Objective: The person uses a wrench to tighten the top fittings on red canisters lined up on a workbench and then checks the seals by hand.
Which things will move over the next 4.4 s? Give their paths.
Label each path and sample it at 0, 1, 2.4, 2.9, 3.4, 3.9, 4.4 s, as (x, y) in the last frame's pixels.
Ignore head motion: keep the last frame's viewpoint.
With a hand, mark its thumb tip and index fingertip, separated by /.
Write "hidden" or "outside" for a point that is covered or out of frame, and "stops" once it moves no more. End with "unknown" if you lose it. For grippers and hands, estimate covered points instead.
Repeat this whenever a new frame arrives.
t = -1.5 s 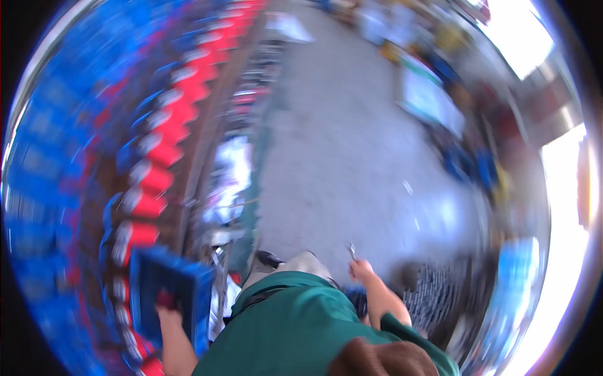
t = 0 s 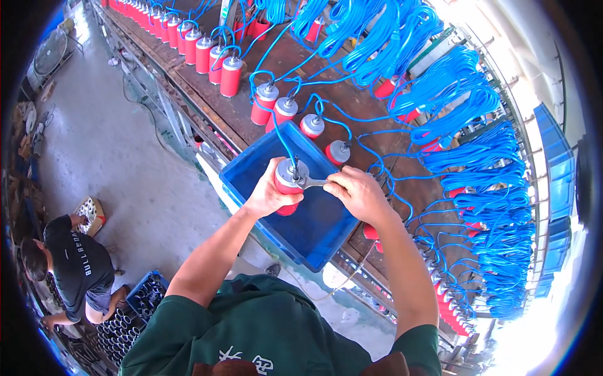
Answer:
steel open-end wrench: (320, 182) (328, 183) (331, 185) (332, 185) (331, 180) (336, 176) (347, 195)
red canister with blue cable: (289, 188) (305, 176) (308, 178) (311, 178) (314, 173) (320, 170) (301, 185)
left hand: (303, 198)/(292, 161) (319, 193)/(309, 156) (320, 195)/(313, 157) (324, 194)/(313, 161) (329, 185)/(315, 154) (336, 179)/(320, 153) (309, 162)/(292, 155)
right hand: (329, 188)/(334, 183) (333, 190)/(339, 195) (336, 191)/(343, 192) (332, 188)/(339, 193) (331, 186)/(340, 196) (341, 189)/(346, 191) (344, 209)/(348, 209)

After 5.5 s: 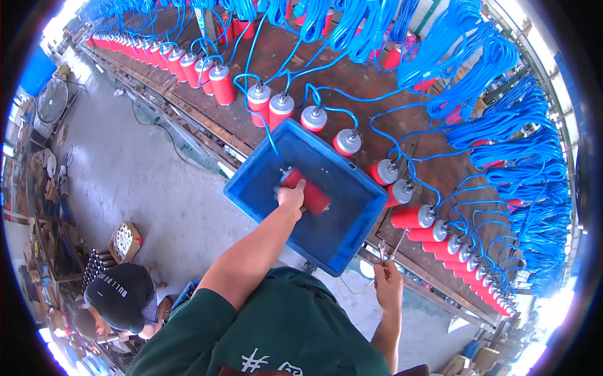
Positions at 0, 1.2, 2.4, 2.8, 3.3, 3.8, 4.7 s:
steel open-end wrench: (383, 256) (377, 321) (367, 313) (367, 312) (370, 309) (393, 264) (407, 264)
left hand: (303, 178)/(290, 184) (325, 217)/(321, 202) (324, 217)/(322, 204) (324, 217)/(323, 204) (323, 217)/(322, 204) (312, 214)/(312, 204) (306, 198)/(304, 185)
right hand: (377, 265)/(375, 265) (372, 326)/(375, 329) (362, 317)/(364, 322) (362, 317)/(365, 321) (365, 315)/(366, 318) (389, 269)/(394, 268) (402, 271)/(409, 265)

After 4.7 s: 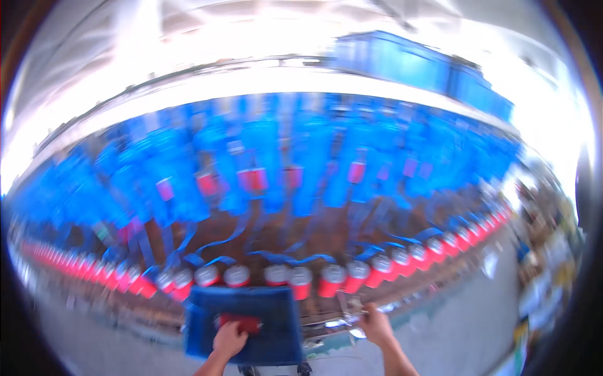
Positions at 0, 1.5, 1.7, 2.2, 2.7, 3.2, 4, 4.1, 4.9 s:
steel open-end wrench: (360, 311) (190, 106) (183, 96) (179, 80) (188, 78) hidden hidden hidden hidden
red canister with blue cable: (239, 323) (250, 324) (250, 323) (250, 324) (250, 324) (253, 327) (240, 324) (240, 323) (218, 317)
left hand: (247, 332)/(240, 324) (255, 336)/(252, 328) (255, 335)/(251, 327) (254, 336)/(252, 329) (254, 335)/(251, 329) (256, 336)/(253, 329) (240, 335)/(236, 332) (236, 334)/(234, 332) (214, 307)/(206, 306)
right hand: (361, 319)/(363, 309) (200, 114)/(199, 101) (195, 97)/(196, 86) (190, 74)/(192, 70) (201, 75)/(197, 73) (218, 63)/(215, 58) (256, 337)/(250, 314) (255, 336)/(247, 312) (246, 319)/(250, 308)

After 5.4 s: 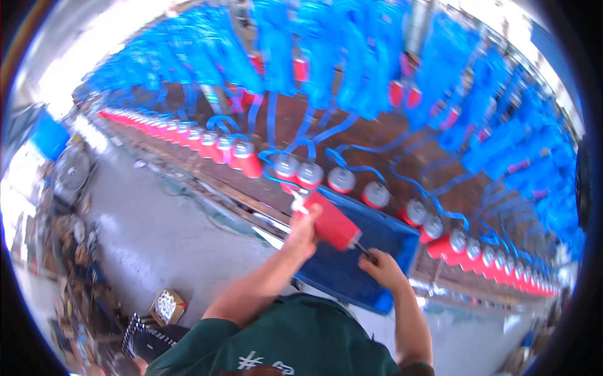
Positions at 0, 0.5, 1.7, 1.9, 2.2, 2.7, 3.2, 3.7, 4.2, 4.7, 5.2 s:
red canister with blue cable: (330, 221) (323, 219) (318, 225) (317, 225) (312, 223) (311, 219) (303, 215) (240, 181) (234, 196) stops
dark metal T-handle tube: (366, 252) (369, 251) (353, 266) (355, 264) (353, 267) (352, 261) (349, 255) (399, 264) (395, 267) (397, 263) (420, 281)
left hand: (318, 205)/(317, 201) (321, 202)/(319, 199) (315, 214)/(318, 205) (316, 217)/(319, 207) (311, 213)/(319, 204) (310, 212)/(318, 203) (303, 208)/(309, 198) (250, 190)/(242, 164) (247, 206)/(234, 186) (242, 208)/(235, 185) (265, 216)/(261, 206)
right hand: (360, 262)/(366, 260) (379, 251)/(368, 262) (347, 260)/(350, 258) (344, 258)/(348, 259) (345, 259)/(346, 258) (339, 258)/(345, 254) (338, 253)/(348, 253) (392, 263)/(399, 268) (390, 265)/(397, 271) (391, 260)/(397, 268) (414, 280)/(414, 286)

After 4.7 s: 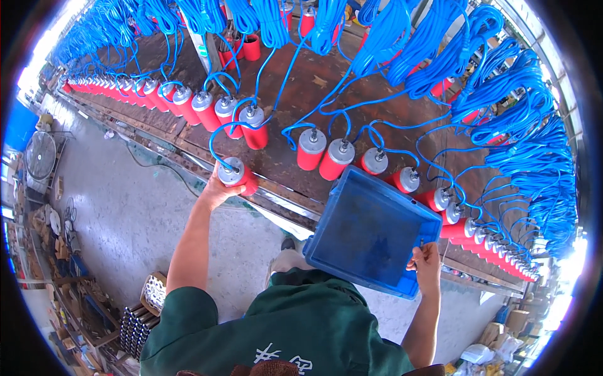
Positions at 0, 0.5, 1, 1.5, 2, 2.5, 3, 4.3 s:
red canister with blue cable: (311, 149) (311, 149) (315, 150) (309, 155) (313, 139) (313, 205) stops
dark metal T-handle tube: (421, 247) (440, 264) (433, 285) (429, 275) (429, 272) (393, 255) (367, 236) (365, 214)
left hand: (246, 188)/(234, 159) (276, 196)/(269, 184) (319, 159)/(309, 126) (314, 162)/(296, 137) (297, 145)/(270, 120) (285, 182)/(286, 185) (279, 183)/(288, 190) (285, 181)/(291, 184)
right hand: (417, 245)/(420, 252) (435, 263)/(434, 269) (429, 287)/(427, 291) (425, 274)/(424, 277) (428, 269)/(426, 274) (394, 268)/(393, 254) (373, 244)/(375, 238) (385, 213)/(374, 228)

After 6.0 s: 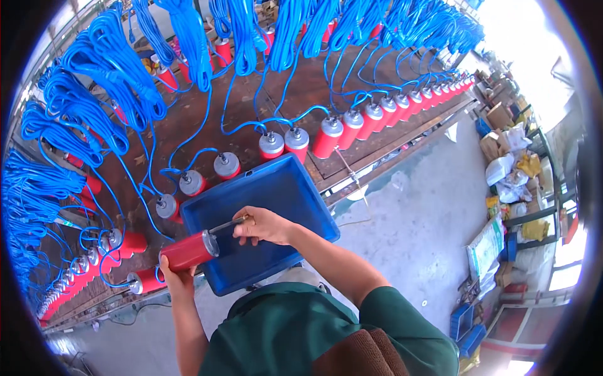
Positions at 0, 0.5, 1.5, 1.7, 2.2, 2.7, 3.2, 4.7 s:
metal air gun with hose: (353, 175) (353, 175) (353, 175) (353, 175) (353, 175) (353, 175) (353, 175) (275, 223)
right hand: (235, 218)/(232, 220) (236, 223)/(231, 216) (231, 208)/(229, 213) (233, 225)/(237, 220) (242, 226)/(235, 212) (243, 228)/(232, 213) (243, 209)/(242, 197) (255, 195)/(248, 202)

